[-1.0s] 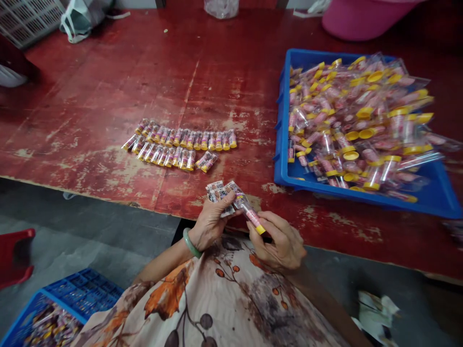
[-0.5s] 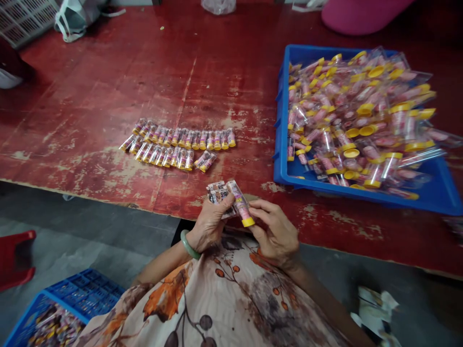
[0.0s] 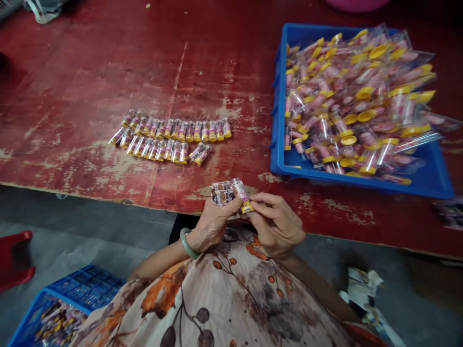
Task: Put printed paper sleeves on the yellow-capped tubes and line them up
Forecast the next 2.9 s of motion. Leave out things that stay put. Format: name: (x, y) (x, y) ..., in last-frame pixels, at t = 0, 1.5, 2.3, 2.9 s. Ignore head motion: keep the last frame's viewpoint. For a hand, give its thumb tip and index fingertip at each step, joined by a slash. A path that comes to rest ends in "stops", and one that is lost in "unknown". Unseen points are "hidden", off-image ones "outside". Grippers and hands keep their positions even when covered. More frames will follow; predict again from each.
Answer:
stack of printed paper sleeves: (222, 193) (226, 194) (226, 199) (133, 177)
yellow-capped tube: (242, 197) (248, 201) (248, 209) hidden
left hand: (245, 199)/(240, 197) (248, 200)/(245, 195) (247, 204)/(248, 199) (152, 174)/(151, 176)
right hand: (254, 208)/(250, 206) (244, 218)/(256, 180) (247, 226)/(254, 189) (240, 220)/(237, 199)

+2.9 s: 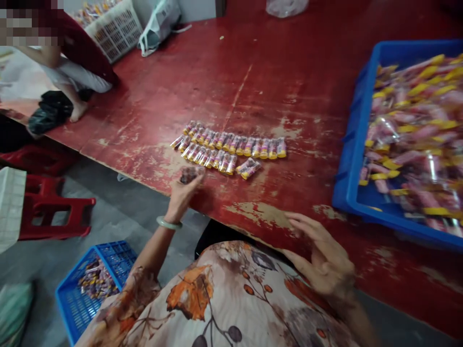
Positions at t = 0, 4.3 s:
stack of printed paper sleeves: (188, 175) (254, 189)
left hand: (204, 176)/(201, 177) (259, 184)/(262, 178)
right hand: (289, 247)/(291, 223) (331, 317)/(299, 285)

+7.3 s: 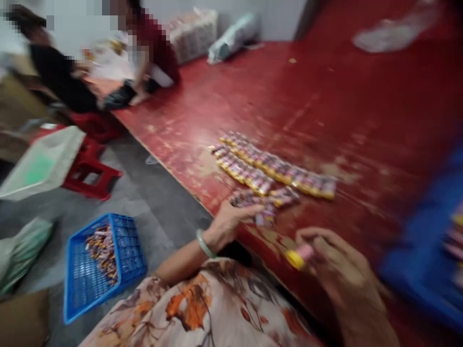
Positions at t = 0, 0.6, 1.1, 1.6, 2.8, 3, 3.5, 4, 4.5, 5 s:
stack of printed paper sleeves: (245, 201) (237, 195) (217, 197) (218, 189) (243, 199) (248, 200) (262, 210) (268, 216) stops
yellow-capped tube: (302, 254) (292, 245) (294, 249) (295, 254) (274, 221) (278, 226) (289, 228) (295, 230) stops
left hand: (269, 212)/(265, 202) (260, 197)/(254, 193) (239, 199)/(234, 190) (237, 185)/(234, 180) (266, 204)/(260, 196) (271, 208)/(265, 200) (286, 224)/(280, 217) (294, 232)/(286, 225) stops
right hand: (324, 248)/(310, 240) (307, 259)/(307, 250) unknown

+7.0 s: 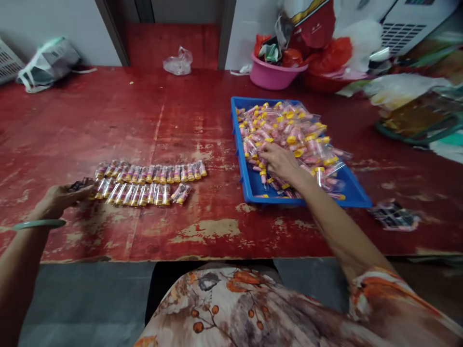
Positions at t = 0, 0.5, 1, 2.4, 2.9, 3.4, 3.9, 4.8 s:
stack of printed paper sleeves: (114, 201) (160, 216) (186, 221) (161, 229) (163, 234) (164, 236) (175, 240) (175, 240)
yellow-capped tube: hidden (277, 170) (216, 228) (205, 238) (203, 239) (192, 230) (200, 228) (200, 227)
right hand: (267, 161)/(263, 162) (260, 173)/(262, 170) (204, 225)/(205, 229) (199, 248)/(199, 241) (197, 250)/(197, 249) (196, 256)/(186, 245) (205, 242)/(199, 241) (203, 239)/(196, 240)

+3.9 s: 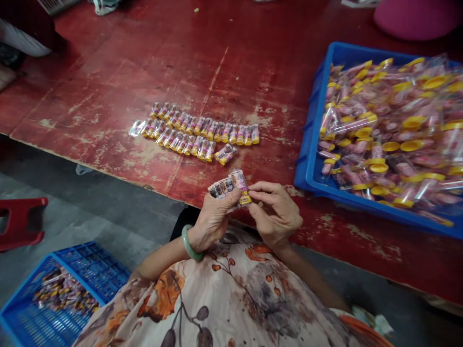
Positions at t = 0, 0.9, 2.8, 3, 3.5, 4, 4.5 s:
stack of printed paper sleeves: (221, 188) (218, 188) (114, 123) (163, 156) (223, 178) (238, 172) (247, 172)
yellow-capped tube: (241, 188) (240, 188) (148, 144) stops
single printed paper sleeve: hidden hidden hidden (184, 147) (251, 175) hidden hidden
left hand: (244, 189)/(239, 185) (242, 185)/(237, 185) (132, 128)/(123, 133) (183, 156)/(176, 164) (226, 159)/(233, 170) (255, 173)/(251, 172) (267, 176)/(257, 174)
right hand: (251, 200)/(248, 196) (247, 197)/(242, 195) (246, 201)/(245, 205) (233, 186)/(235, 179) (259, 177)/(260, 180) (284, 174)/(277, 175) (345, 163)/(347, 163)

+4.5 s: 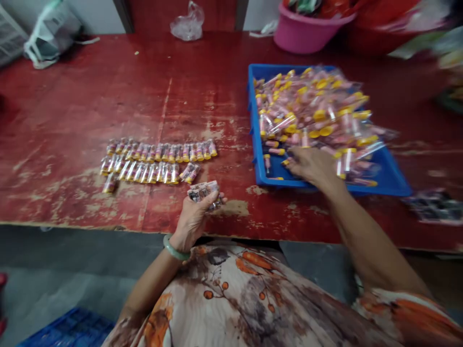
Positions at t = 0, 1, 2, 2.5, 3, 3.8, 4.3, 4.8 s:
stack of printed paper sleeves: (203, 192) (180, 201) (178, 203) (184, 211) (186, 212) (190, 215) stops
yellow-capped tube: hidden (224, 214) (205, 206) (204, 210) (207, 211) stops
left hand: (219, 192)/(214, 190) (192, 193)/(188, 192) (190, 195)/(190, 196) (199, 205)/(200, 204) (205, 210)/(205, 208) (209, 213)/(209, 209) stops
right hand: (286, 160)/(288, 159) (229, 224)/(222, 211) (203, 214)/(208, 207) (215, 221)/(212, 212) (219, 221)/(213, 216) (221, 220)/(213, 223) stops

